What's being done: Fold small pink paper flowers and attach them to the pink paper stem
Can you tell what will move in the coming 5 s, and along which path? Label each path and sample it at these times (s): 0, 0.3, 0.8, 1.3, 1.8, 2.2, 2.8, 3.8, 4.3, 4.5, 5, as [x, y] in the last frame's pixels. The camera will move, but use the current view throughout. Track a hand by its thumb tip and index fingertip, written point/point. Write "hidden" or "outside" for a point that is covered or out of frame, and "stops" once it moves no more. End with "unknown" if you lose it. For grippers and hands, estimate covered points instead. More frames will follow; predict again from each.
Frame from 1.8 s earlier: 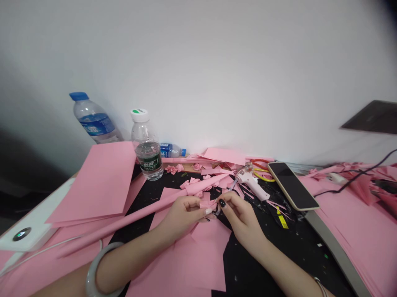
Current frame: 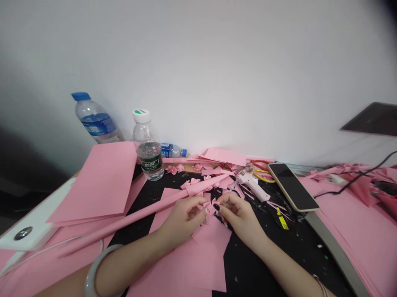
small folded pink paper piece: [210, 208] [210, 210] [209, 217] [208, 211] [211, 212] [211, 217] [210, 218] [210, 215] [209, 210] stops
left hand: [208, 209]/[212, 212] [207, 214]/[209, 220] [206, 223]/[207, 224] [207, 212]/[205, 214] [211, 211]/[204, 201] [210, 225]/[212, 206] [214, 228]/[214, 207] [211, 219]/[208, 222] [212, 215]/[206, 219] [212, 215]/[206, 221] [213, 206]/[211, 217]
right hand: [214, 206]/[217, 207] [212, 209]/[216, 212] [209, 217]/[214, 221] [212, 208]/[215, 216] [214, 206]/[221, 218] [210, 219]/[218, 222] [212, 214]/[219, 224] [210, 212]/[216, 217] [211, 210]/[214, 208] [211, 210]/[212, 210] [219, 208]/[209, 209]

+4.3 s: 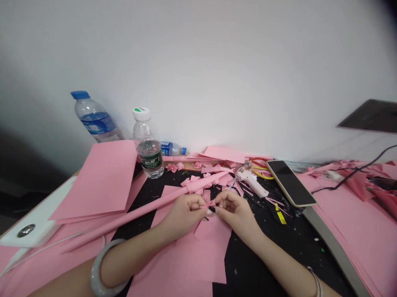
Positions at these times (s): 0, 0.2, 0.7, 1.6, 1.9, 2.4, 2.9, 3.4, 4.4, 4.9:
small folded pink paper piece: [209, 206] [209, 207] [209, 206] [207, 202] [212, 221] [214, 213] [210, 208] [212, 215] [214, 210] [212, 206]
left hand: [212, 211]/[206, 215] [212, 211]/[206, 216] [213, 202]/[211, 213] [213, 203]/[211, 205] [217, 225]/[219, 228] [214, 218]/[212, 228] [213, 213]/[211, 223] [216, 220]/[214, 232] [217, 214]/[215, 224] [216, 208]/[213, 216]
right hand: [211, 206]/[214, 204] [211, 205]/[212, 206] [219, 204]/[209, 205] [220, 206]/[211, 200] [213, 214]/[223, 222] [221, 201]/[212, 200] [215, 207]/[207, 205] [209, 211]/[214, 219] [219, 202]/[215, 206] [223, 195]/[220, 202]

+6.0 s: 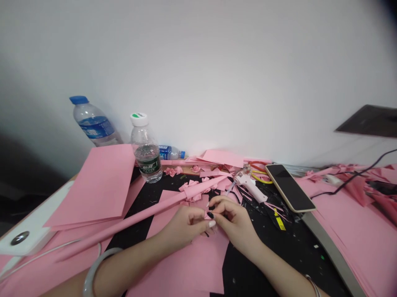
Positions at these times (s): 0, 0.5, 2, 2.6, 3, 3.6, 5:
left hand: [214, 222]/[215, 231] [214, 215]/[213, 226] [207, 224]/[201, 232] [212, 212]/[211, 210] [212, 207]/[212, 214] [208, 206]/[205, 215] [213, 224]/[211, 234]
right hand: [212, 213]/[214, 221] [219, 212]/[210, 218] [213, 218]/[217, 227] [212, 208]/[215, 224] [215, 209]/[209, 207] [215, 214]/[204, 210] [215, 209]/[218, 221]

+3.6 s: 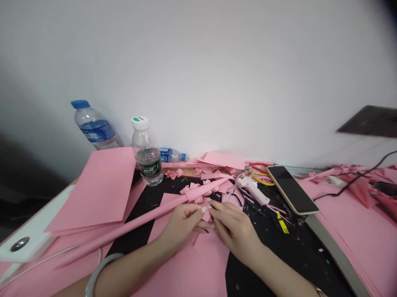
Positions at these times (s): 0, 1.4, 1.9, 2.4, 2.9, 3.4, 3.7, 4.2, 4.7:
small folded pink paper piece: [207, 213] [212, 223] [212, 226] [210, 218] [213, 228] [211, 218] [211, 219] [211, 217] [209, 216]
left hand: [209, 209]/[207, 219] [215, 227]/[213, 238] [216, 229]/[213, 242] [216, 221]/[210, 229] [218, 228]/[215, 239] [215, 218]/[216, 226] [217, 223]/[217, 230] [217, 215]/[217, 226] [215, 213]/[214, 221]
right hand: [217, 218]/[206, 214] [217, 213]/[220, 225] [211, 217]/[212, 226] [220, 220]/[206, 220] [215, 217]/[221, 233] [214, 213]/[210, 216] [212, 214]/[214, 221] [218, 206]/[209, 217] [219, 216]/[205, 215]

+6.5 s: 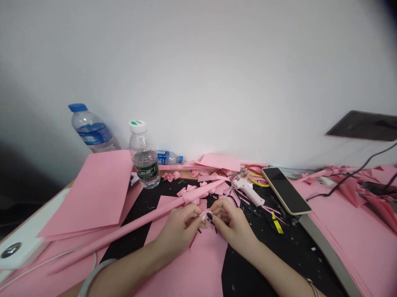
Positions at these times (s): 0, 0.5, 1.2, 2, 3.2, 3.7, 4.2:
left hand: [206, 216]/[205, 225] [202, 214]/[206, 225] [197, 228]/[198, 231] [203, 220]/[204, 216] [205, 214]/[207, 213] [203, 214]/[204, 215] [201, 216]/[204, 215]
right hand: [210, 214]/[211, 215] [211, 213]/[211, 218] [211, 221]/[207, 226] [214, 218]/[210, 227] [213, 212]/[218, 213] [212, 212]/[211, 217] [214, 216]/[214, 228]

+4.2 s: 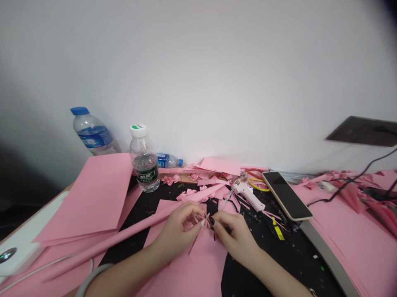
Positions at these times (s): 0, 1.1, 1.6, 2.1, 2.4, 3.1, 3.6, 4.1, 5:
left hand: [201, 221]/[203, 220] [197, 229]/[204, 227] [196, 229]/[202, 227] [197, 228]/[202, 229] [199, 231]/[202, 237] [200, 230]/[196, 238] [196, 232]/[195, 238] [194, 235]/[194, 239] [207, 229]/[203, 238]
right hand: [214, 221]/[214, 234] [212, 233]/[208, 226] [211, 229]/[213, 233] [214, 228]/[220, 237] [213, 228]/[219, 236] [212, 234]/[217, 241] [213, 236]/[218, 243] [212, 236]/[215, 243] [210, 234]/[212, 237]

